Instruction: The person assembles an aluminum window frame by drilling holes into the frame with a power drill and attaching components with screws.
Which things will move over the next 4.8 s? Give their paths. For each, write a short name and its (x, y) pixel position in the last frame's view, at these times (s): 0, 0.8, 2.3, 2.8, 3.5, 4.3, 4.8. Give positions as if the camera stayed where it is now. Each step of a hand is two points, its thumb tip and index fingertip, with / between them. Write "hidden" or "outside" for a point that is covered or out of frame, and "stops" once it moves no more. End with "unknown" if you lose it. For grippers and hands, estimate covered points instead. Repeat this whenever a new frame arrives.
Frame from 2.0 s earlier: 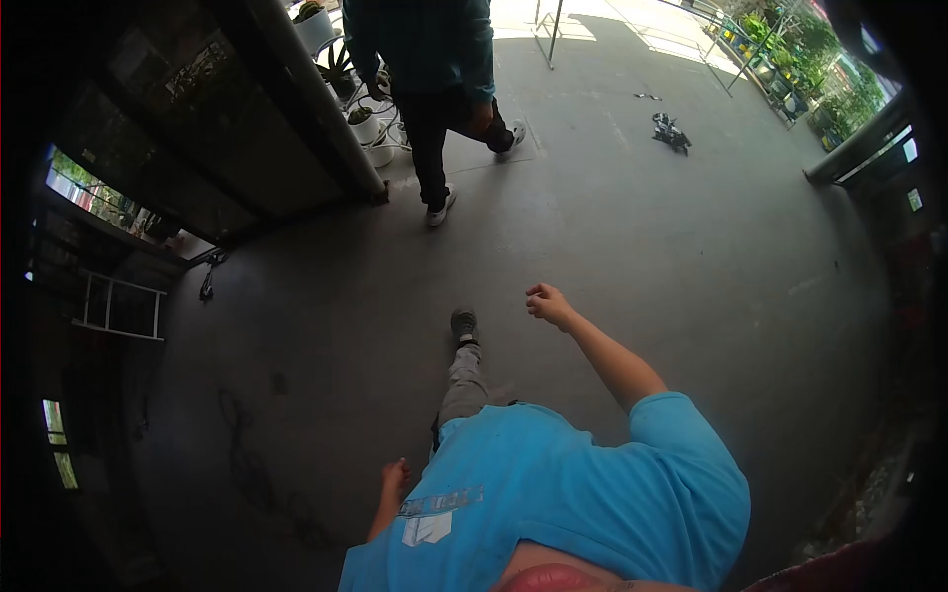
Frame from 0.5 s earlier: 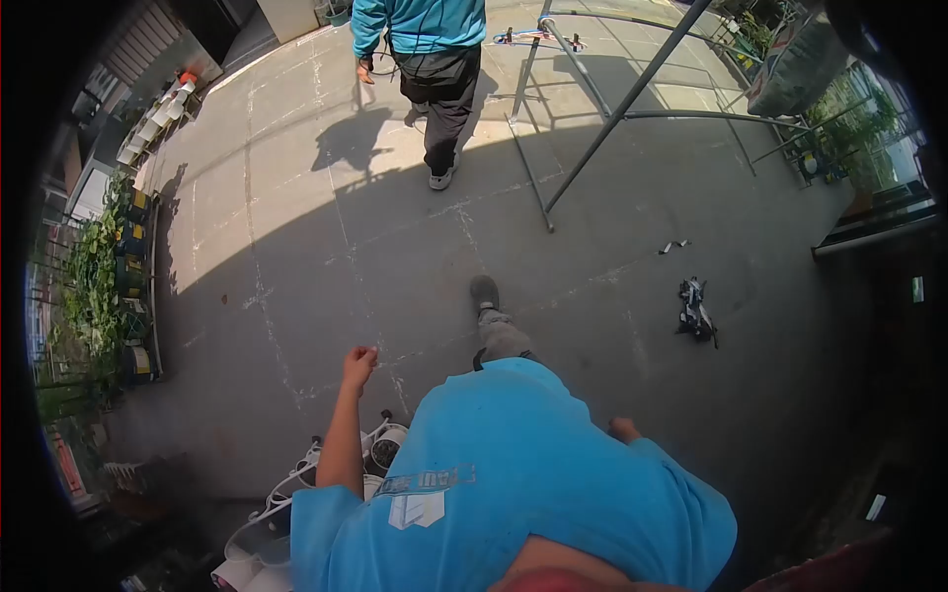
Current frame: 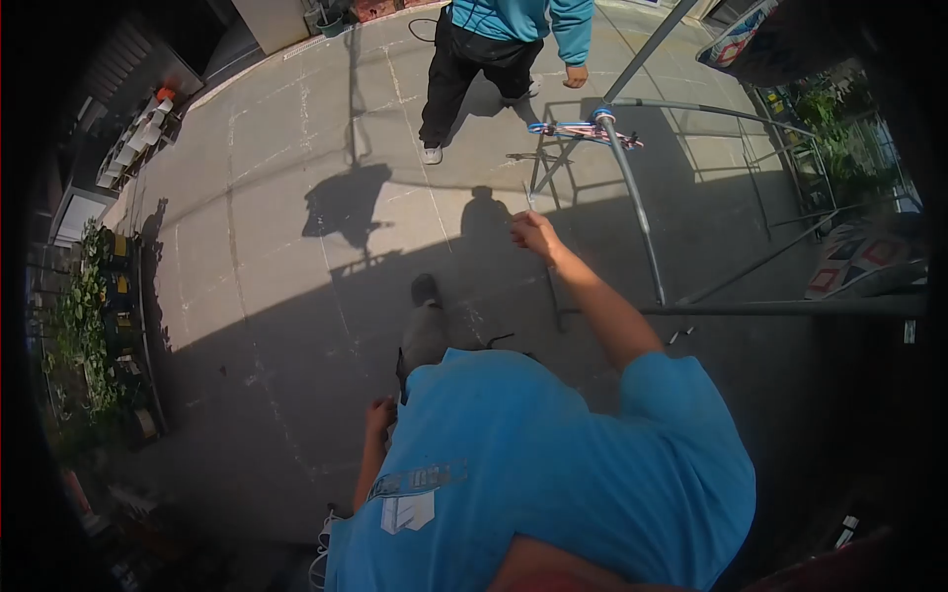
left hand: (392, 397)/(391, 399) (378, 26)/(376, 32) outside outside outside outside outside
right hand: (515, 229)/(514, 225) (495, 15)/(495, 19) outside outside outside outside outside

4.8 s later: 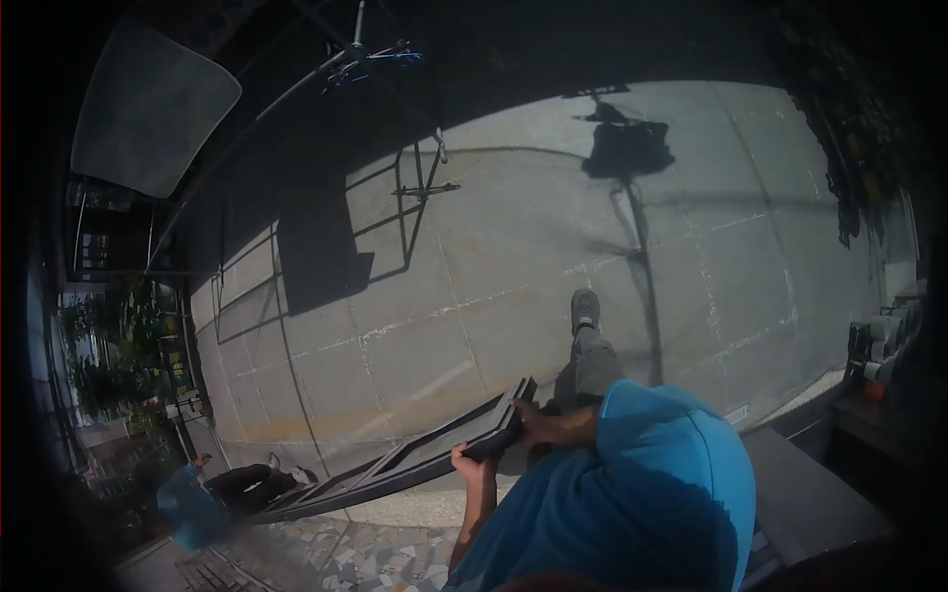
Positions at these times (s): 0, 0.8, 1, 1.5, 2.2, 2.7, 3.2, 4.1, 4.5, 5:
long aluminum window frame with hinged panes: (397, 465) (472, 74) (488, 20) outside outside outside outside outside outside outside
left hand: (463, 446)/(475, 427) (484, 85)/(503, 93) (485, 34)/(500, 40) outside outside outside outside outside outside outside
right hand: (510, 402)/(502, 414) (533, 66)/(525, 72) (524, 21)/(517, 26) outside outside outside outside outside outside outside

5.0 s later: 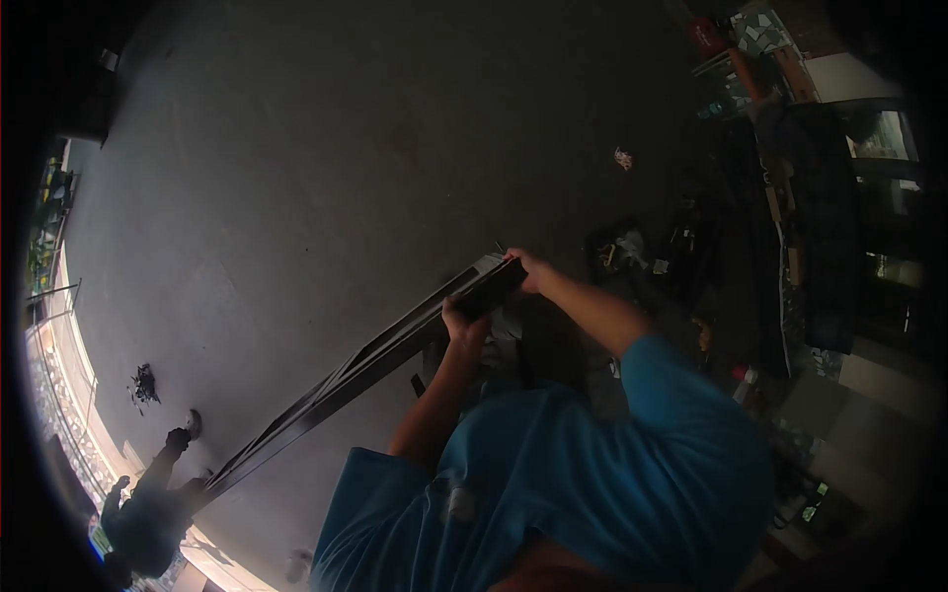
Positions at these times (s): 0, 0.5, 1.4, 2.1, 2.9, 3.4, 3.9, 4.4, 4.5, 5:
long aluminum window frame with hinged panes: (355, 370) (423, 232) (420, 219) (399, 268) (402, 254) (405, 240) (399, 237) (404, 246) stops
left hand: (458, 295)/(467, 282) (523, 197)/(524, 194) (449, 220)/(453, 226) (456, 236)/(456, 242) (453, 232)/(458, 236) (449, 212)/(445, 222) (445, 204)/(441, 225) (448, 204)/(436, 217) stops
right hand: (503, 255)/(499, 262) (553, 175)/(543, 183) (551, 160)/(547, 171) (469, 211)/(476, 207) (434, 138)/(438, 139) (478, 187)/(468, 183) (495, 193)/(476, 183) (501, 153)/(505, 134) (501, 153)/(506, 134) (493, 144)/(495, 126)

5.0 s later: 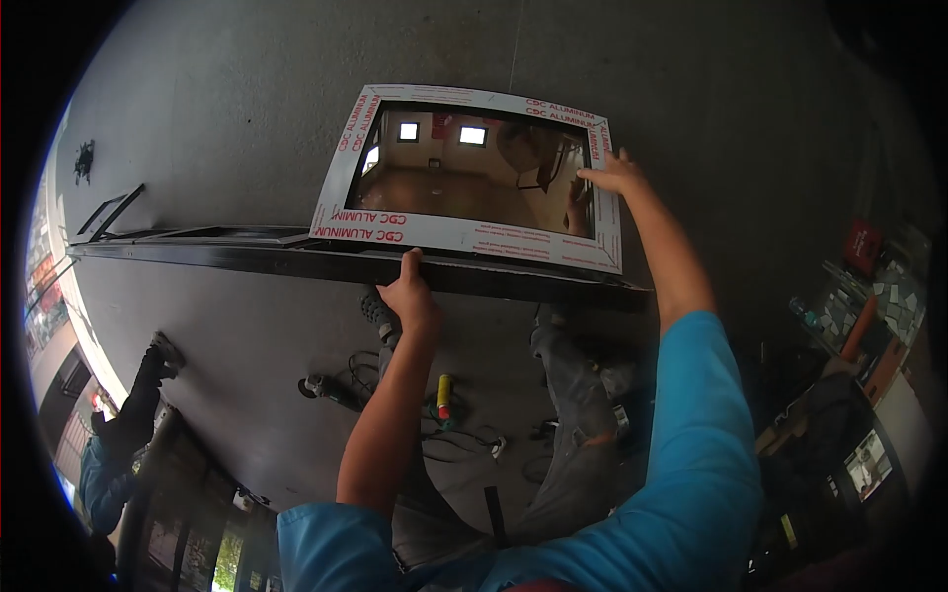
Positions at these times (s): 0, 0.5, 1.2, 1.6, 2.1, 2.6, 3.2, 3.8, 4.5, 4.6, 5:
long aluminum window frame with hinged panes: (318, 252) (323, 249) (280, 253) (241, 226) (241, 226) (202, 246) (191, 261) (181, 274) (197, 240) (185, 243) (167, 249)
left hand: (415, 253)/(395, 248) (406, 263)/(411, 260) (411, 347)/(412, 345) (279, 464)/(278, 453) (107, 346)/(102, 332) (149, 251)/(147, 218) (154, 255)/(154, 223) (156, 269)/(155, 237) (124, 249)/(129, 222) (110, 238)/(113, 216) (99, 255)/(102, 230)
right hand: (581, 171)/(607, 143) (469, 131)/(487, 122) (512, 194)/(511, 177) (427, 426)/(429, 414) (220, 334)/(220, 333) unknown

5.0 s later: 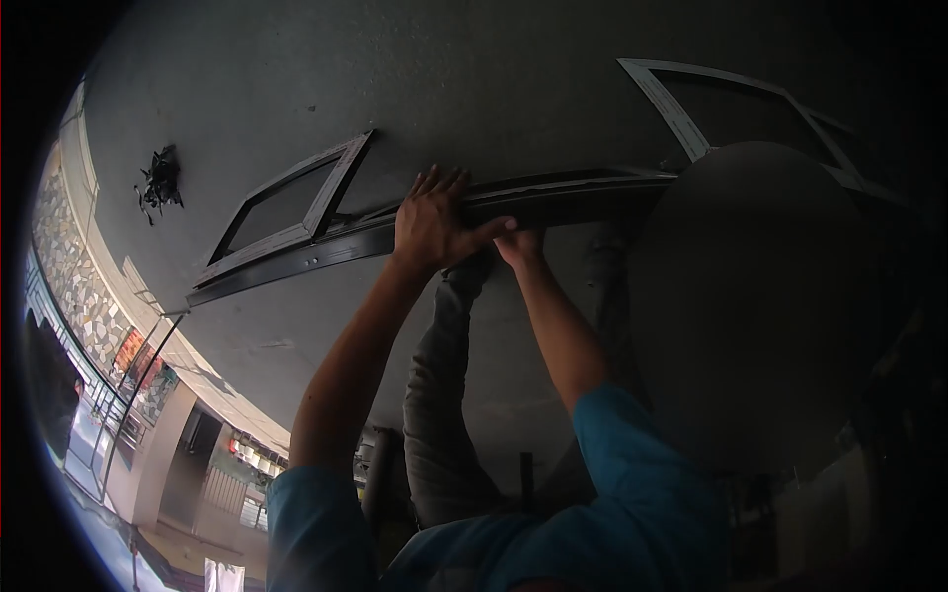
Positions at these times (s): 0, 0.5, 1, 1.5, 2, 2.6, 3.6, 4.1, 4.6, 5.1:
long aluminum window frame with hinged panes: (607, 200) (586, 238) (605, 204) (790, 131) stops
green corded power drill: hidden hidden hidden hidden (776, 323) (776, 323) (809, 349) (900, 340) (882, 301) (858, 310)
left hand: (509, 227)/(458, 173) (506, 256)/(456, 195) (508, 225)/(460, 174) (517, 213)/(477, 172) (712, 366)/(691, 339) (843, 318)/(840, 303) (855, 295)/(855, 286) (884, 314)/(887, 308) (860, 204)/(859, 199) (853, 191)/(857, 190)
right hand: (530, 200)/(508, 194) (479, 164)/(460, 158) (439, 167)/(426, 163) (581, 279)/(582, 267) (725, 454)/(719, 455) (766, 393)/(761, 391) (806, 358)/(808, 352) (892, 361)/(903, 351) (874, 320)/(885, 310) (854, 328)/(858, 319)

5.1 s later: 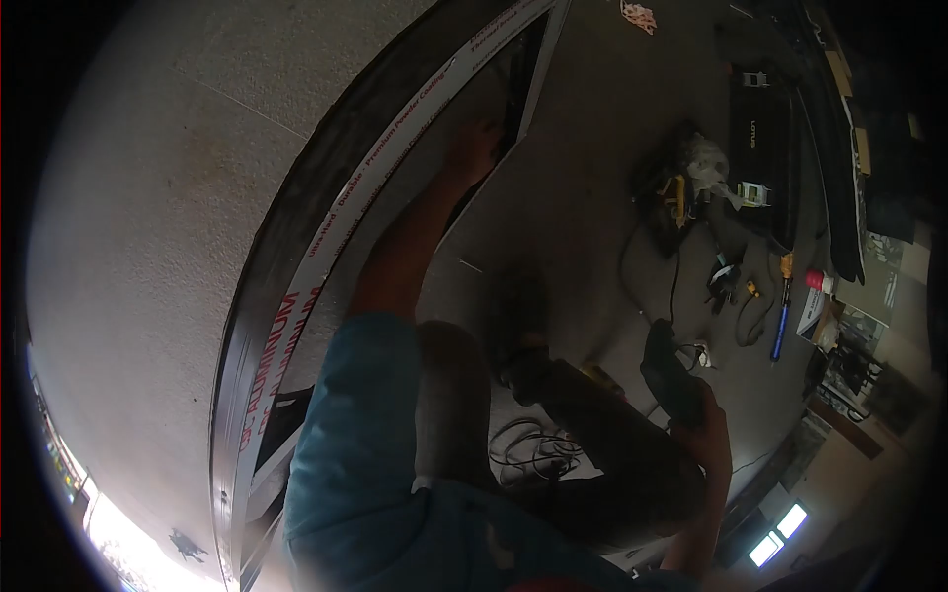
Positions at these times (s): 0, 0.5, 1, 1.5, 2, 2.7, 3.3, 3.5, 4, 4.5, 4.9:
green corded power drill: (671, 376) (667, 373) (663, 383) (666, 385) (660, 378) (512, 300) (516, 164) (504, 152) (503, 152) (464, 211) (430, 244)
left hand: (493, 146)/(500, 130) (495, 140)/(503, 130) (495, 141)/(503, 132) (481, 134)/(482, 123) (524, 194)/(526, 160) (567, 338)/(543, 309) (524, 335)/(511, 303) (526, 371)/(518, 338) (513, 370)/(506, 345) (533, 369)/(529, 347) (528, 380)/(542, 359)
right hand: (676, 426)/(695, 377) (674, 426)/(694, 376) (669, 432)/(686, 389) (669, 432)/(689, 386) (676, 425)/(690, 374) (529, 369)/(559, 305) (527, 204)/(515, 198) (509, 188)/(498, 184) (495, 182)/(491, 172) (477, 246)/(462, 245) (449, 277)/(436, 280)

